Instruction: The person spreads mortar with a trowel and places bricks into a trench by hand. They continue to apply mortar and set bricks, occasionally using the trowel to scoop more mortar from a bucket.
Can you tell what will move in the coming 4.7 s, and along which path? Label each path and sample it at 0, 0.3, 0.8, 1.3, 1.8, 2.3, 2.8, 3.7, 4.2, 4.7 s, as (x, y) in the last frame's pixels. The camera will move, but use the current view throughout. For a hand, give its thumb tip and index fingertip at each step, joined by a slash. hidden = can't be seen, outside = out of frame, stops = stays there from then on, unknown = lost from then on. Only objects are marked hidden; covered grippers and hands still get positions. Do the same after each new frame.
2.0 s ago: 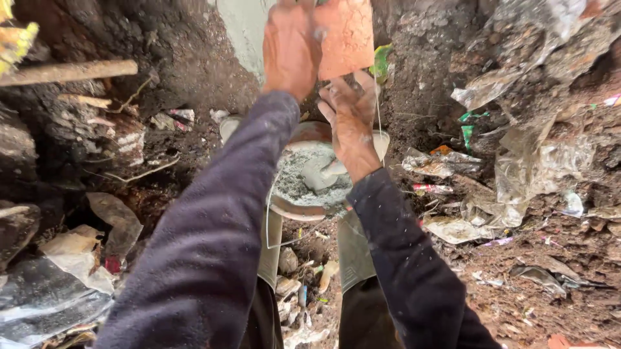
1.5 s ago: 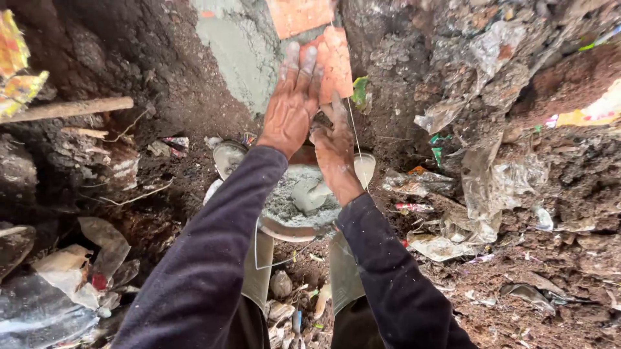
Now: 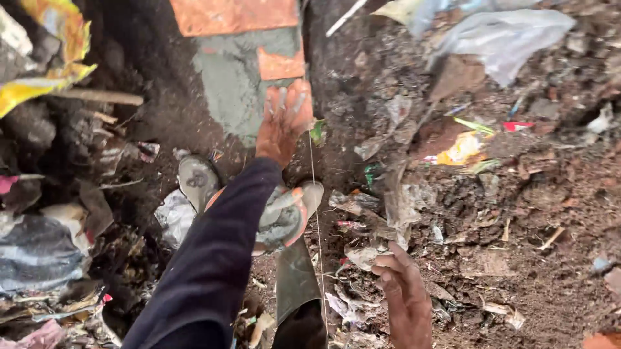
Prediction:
red brick: hidden hidden outside outside outside (247, 116) (240, 105) (240, 92) (239, 101) (239, 101)
left hand: (292, 139)/(312, 117) (285, 135)/(310, 114) (275, 167)/(277, 135) (241, 181)/(238, 154) (354, 329)/(353, 271) (231, 166)/(199, 138) (217, 133)/(210, 117) (230, 129)/(211, 82) (230, 114)/(229, 79) (249, 115)/(241, 87)
right hand: (386, 278)/(391, 249) (380, 276)/(384, 248) outside outside (441, 280)/(515, 215) (208, 137)/(238, 135) (222, 132)/(243, 103) (244, 135)/(233, 107) (271, 190)/(263, 169) (275, 220)/(282, 215)

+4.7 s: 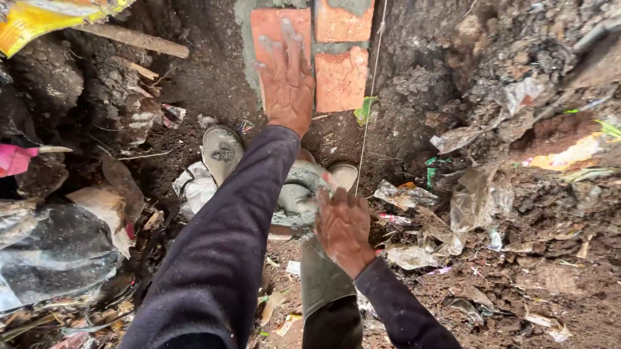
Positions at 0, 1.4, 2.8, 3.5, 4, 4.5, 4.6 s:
mortar trowel: (309, 202) (311, 232) (370, 224) (311, 219) (329, 202) (365, 152) (368, 197)
orange mortar bucket: (301, 199) (317, 198) (312, 198) (326, 203) (302, 203) (295, 200) (304, 198)
left hand: (303, 85)/(297, 49) (283, 201)/(274, 190) (267, 197)/(258, 183) (297, 206)/(289, 192) (258, 202)/(248, 191) stops
right hand: (323, 209)/(328, 203) (330, 264)/(324, 266) (373, 247)/(376, 237) (322, 247)/(325, 239) (348, 260)/(340, 240) (334, 202)/(346, 189) (345, 240)/(351, 228)

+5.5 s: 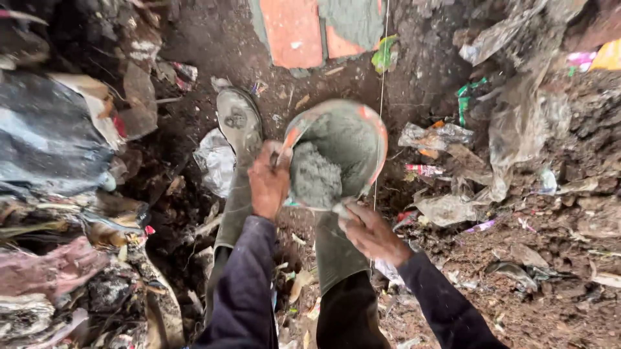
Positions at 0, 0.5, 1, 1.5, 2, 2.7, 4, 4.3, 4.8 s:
mortar trowel: (323, 182) (314, 29) (255, 9) (336, 18) (354, 185) (335, 168) (360, 192) (341, 165) (329, 182)
orange mortar bucket: (333, 155) (314, 166) (317, 161) (318, 162) (326, 156) (334, 161) (329, 162) stops
left hand: (287, 153)/(280, 148) (273, 159)/(261, 157) (275, 155)/(268, 156) (276, 157)/(266, 155) (282, 154)/(269, 149) (291, 159)/(285, 156) (282, 158)/(272, 153) (287, 159)/(279, 158) (280, 158)/(277, 161)
right hand: (344, 222)/(347, 213) (307, 99)/(317, 86) (292, 79)/(299, 61) (347, 86)/(339, 87) (367, 197)/(369, 183) (352, 188)/(353, 188) (378, 209)/(383, 199) (351, 186)/(354, 191) (356, 228)/(348, 220)

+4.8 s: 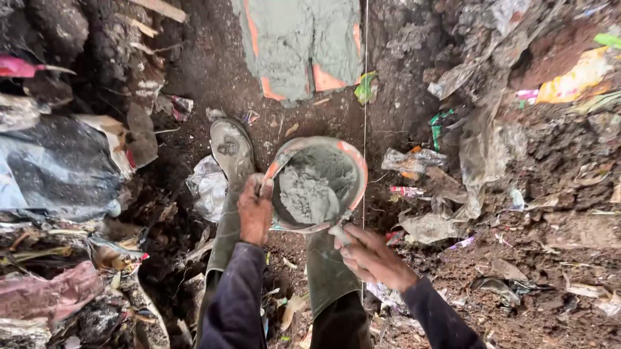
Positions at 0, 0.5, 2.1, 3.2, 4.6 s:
red brick: hidden hidden outside (303, 90) (300, 5)
mortar trowel: (316, 202) (364, 89) (318, 185) stops
orange mortar bucket: (316, 184) (309, 179) (299, 177) stops
right hand: (344, 246)/(336, 238) (344, 149)/(346, 137) outside (331, 91)/(328, 88) (299, 56)/(323, 50)

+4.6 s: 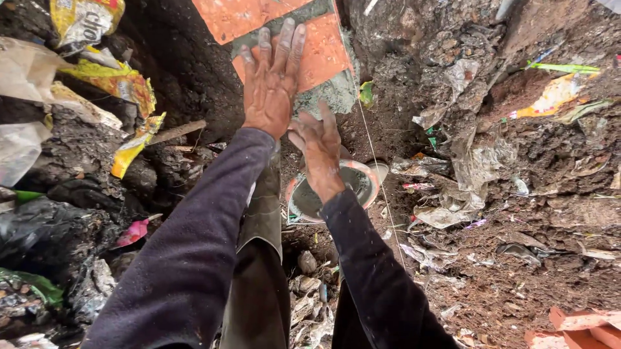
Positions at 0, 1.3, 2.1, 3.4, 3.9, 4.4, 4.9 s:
red brick: hidden hidden hidden outside (304, 138) (302, 111) (303, 110)
left hand: (283, 77)/(299, 28) (287, 107)/(311, 63) (300, 128)/(298, 77) (382, 253)/(379, 202) (272, 159)/(269, 142) (271, 127)/(254, 112) (276, 123)/(255, 109)
right hand: (303, 127)/(323, 104) (365, 212)/(374, 191) outside outside (349, 142)/(350, 128) (339, 126)/(357, 105) (326, 153)/(319, 109)

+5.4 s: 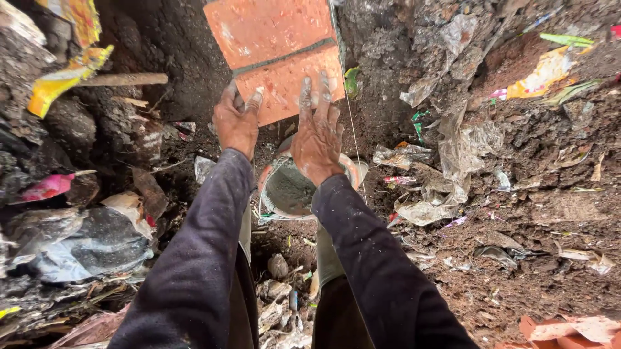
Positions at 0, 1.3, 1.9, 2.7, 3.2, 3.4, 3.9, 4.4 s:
mortar trowel: hidden (344, 195) (340, 183) (325, 204) (324, 177) (289, 61) outside (260, 7)
orange mortar bucket: (297, 186) (297, 186) (297, 186) (342, 188) (311, 188) stops
left hand: (259, 93)/(235, 79) (280, 123)/(311, 83) (295, 138)/(302, 102) (302, 204)/(298, 187) (218, 114)/(218, 102) (175, 38)/(188, 30) (186, 16)/(199, 13) (183, 12)/(228, 32)
right hand: (301, 132)/(308, 81) (342, 233)/(342, 225) (339, 208)/(344, 187) (330, 233)/(329, 219) (366, 230)/(361, 186) (356, 125)/(364, 102) (333, 44)/(337, 11) (325, 47)/(322, 13)

